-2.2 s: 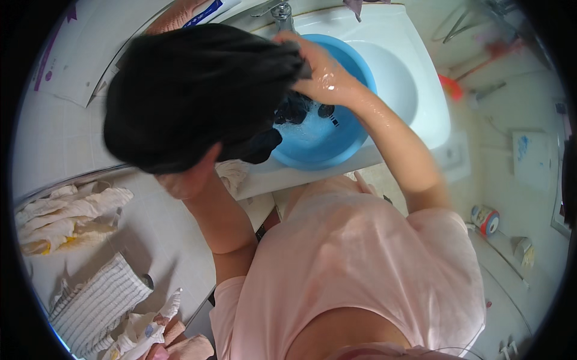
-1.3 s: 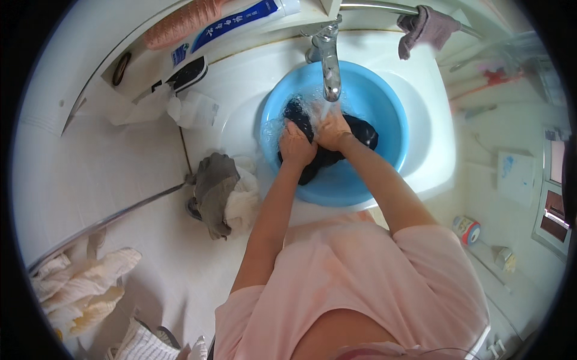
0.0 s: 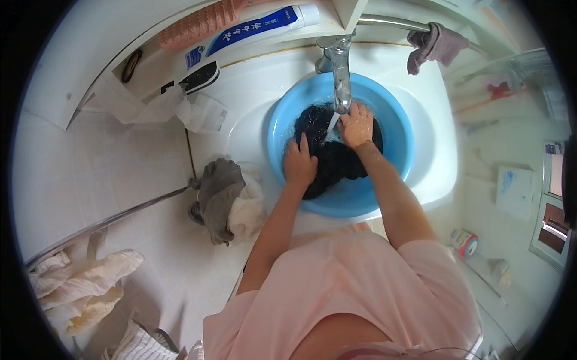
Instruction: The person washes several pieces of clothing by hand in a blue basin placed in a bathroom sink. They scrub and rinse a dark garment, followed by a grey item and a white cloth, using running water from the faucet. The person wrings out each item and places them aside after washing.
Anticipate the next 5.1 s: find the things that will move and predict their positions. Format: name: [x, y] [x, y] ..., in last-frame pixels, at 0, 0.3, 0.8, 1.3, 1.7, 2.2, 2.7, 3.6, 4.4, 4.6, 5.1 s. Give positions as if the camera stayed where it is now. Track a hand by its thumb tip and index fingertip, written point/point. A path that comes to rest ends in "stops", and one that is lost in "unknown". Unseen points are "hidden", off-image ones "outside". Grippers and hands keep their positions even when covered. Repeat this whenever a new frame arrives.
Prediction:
left hand: [316, 157]/[304, 136] [321, 158]/[307, 138] [321, 153]/[305, 140] [317, 153]/[298, 133] [323, 170]/[300, 131] [306, 155]/[303, 150] [325, 158]/[317, 136] [329, 161]/[318, 136] [333, 165]/[317, 131] [331, 163]/[316, 131] [333, 167]/[319, 137]
right hand: [337, 125]/[333, 111] [327, 134]/[317, 122] [326, 138]/[316, 124] [329, 139]/[324, 129] [352, 194]/[341, 161] [336, 143]/[338, 125] [323, 139]/[321, 122] [326, 142]/[318, 127] [328, 144]/[323, 129] [329, 133]/[327, 121] [330, 136]/[328, 120]

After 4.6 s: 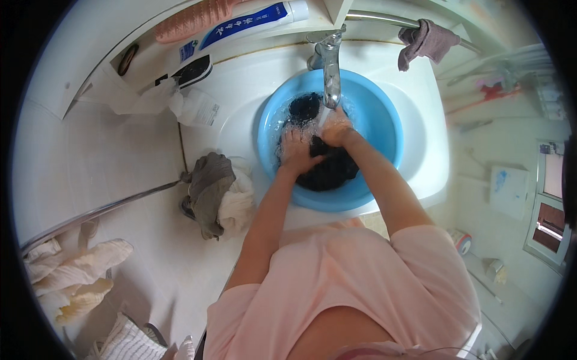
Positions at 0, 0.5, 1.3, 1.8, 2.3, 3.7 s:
left hand: [323, 159]/[309, 126] [325, 163]/[311, 133] [324, 159]/[309, 133] [318, 159]/[302, 132] [320, 157]/[306, 129] [296, 143]/[285, 126]
right hand: [322, 129]/[320, 117] [322, 132]/[321, 116] [309, 142]/[311, 130] [323, 117]/[323, 109] [320, 128]/[316, 115] [342, 135]/[338, 112]

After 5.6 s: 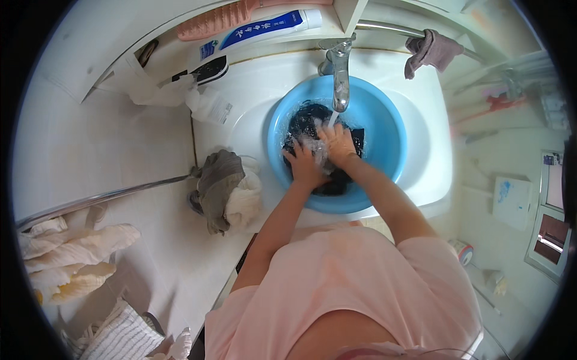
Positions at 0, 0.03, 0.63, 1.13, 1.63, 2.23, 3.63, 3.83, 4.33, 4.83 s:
black garment: [324, 148] [324, 149] [316, 142] [385, 188] [358, 173] [309, 149] [311, 131] [311, 133] [327, 157] [371, 168]
left hand: [331, 174]/[320, 145] [330, 173]/[320, 146] [337, 169]/[331, 158] [288, 160]/[329, 138] [341, 181]/[357, 168] [321, 170]/[315, 158] [325, 168]/[297, 144] [321, 164]/[301, 143] [309, 153]/[323, 155] [332, 195]/[359, 190]
right hand: [328, 139]/[322, 126] [327, 141]/[320, 128] [340, 157]/[338, 144] [441, 226]/[458, 152] [401, 120]/[395, 118] [311, 142]/[324, 116] [311, 145]/[314, 122] [316, 147]/[316, 125] [389, 176]/[368, 173] [396, 140]/[355, 125]

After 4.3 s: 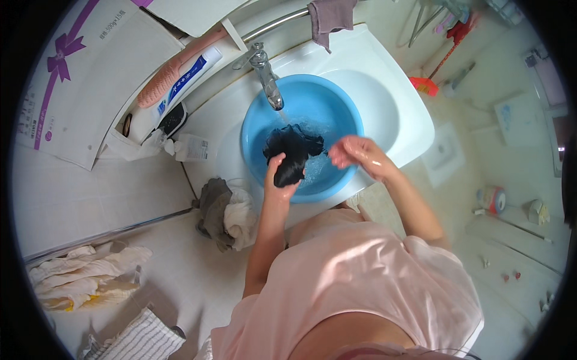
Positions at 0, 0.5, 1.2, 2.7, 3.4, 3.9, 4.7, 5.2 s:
black garment: [291, 151] [317, 142] [315, 136] [377, 139] [391, 133] [403, 124] stops
grey garment: [214, 209] [214, 209] [214, 209] [214, 209] [214, 209] [213, 201] [224, 177] [293, 157]
white cloth: [240, 214] [240, 214] [240, 214] [240, 214] [240, 214] [240, 214] [296, 156] [321, 134]
left hand: [277, 154]/[292, 152] [295, 180]/[324, 167] [336, 163]/[325, 142] [389, 155]/[384, 137] [311, 163]/[300, 144] [213, 214]/[206, 213] [197, 187]/[208, 175] [302, 148]/[281, 131]
right hand: [346, 143]/[332, 150] [337, 109]/[297, 114] [306, 127]/[312, 114] [371, 102]/[371, 93] [383, 121]/[387, 98] [293, 162]/[288, 152] [295, 121]/[296, 109] [303, 143]/[290, 125]

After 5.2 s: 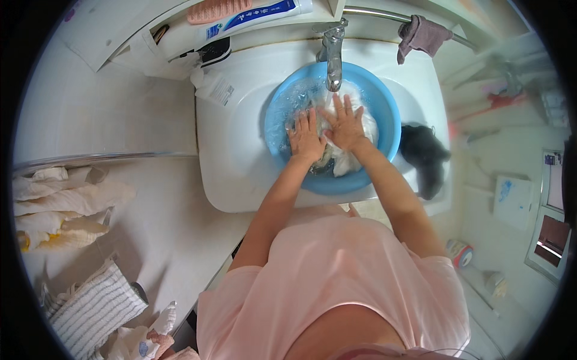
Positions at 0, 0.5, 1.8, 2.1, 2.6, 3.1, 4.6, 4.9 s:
grey garment: [311, 139] [316, 142] [308, 141] [311, 143] [311, 134] [305, 127] [311, 118] [313, 123]
left hand: [323, 135]/[310, 110] [311, 123]/[306, 102] [305, 126]/[299, 108] [304, 129]/[301, 113] [300, 113]/[294, 111] [283, 106]/[285, 104] [310, 125]/[301, 112] [294, 111]/[295, 105]
right hand: [327, 131]/[322, 108] [327, 119]/[326, 107] [314, 120]/[315, 105] [322, 130]/[321, 119] [321, 117]/[324, 100] [326, 104]/[324, 109] [324, 148]/[328, 115] [325, 134]/[330, 120]

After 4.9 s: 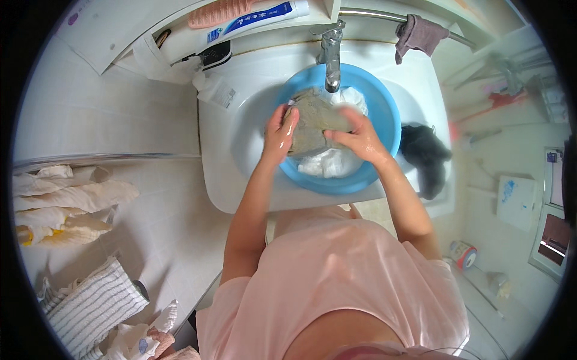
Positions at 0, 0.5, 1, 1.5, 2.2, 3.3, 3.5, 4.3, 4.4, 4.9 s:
grey garment: [313, 123] [308, 141] [306, 132] [303, 134] [309, 136] stops
left hand: [296, 112]/[297, 106] [309, 122]/[301, 129] [296, 120]/[298, 116] [293, 104]/[303, 105] [312, 126]/[300, 124] [292, 108]/[299, 106] [304, 112]/[298, 110] [286, 184]/[258, 163] [294, 171]/[274, 150] [205, 193]/[195, 184]
right hand: [326, 134]/[331, 121] [315, 129]/[317, 110] [309, 130]/[317, 98] [296, 121]/[304, 112] [321, 131]/[319, 109] [296, 120]/[308, 108] [303, 115]/[312, 111] [313, 125]/[312, 113] [312, 123]/[309, 111] [303, 122]/[303, 111]

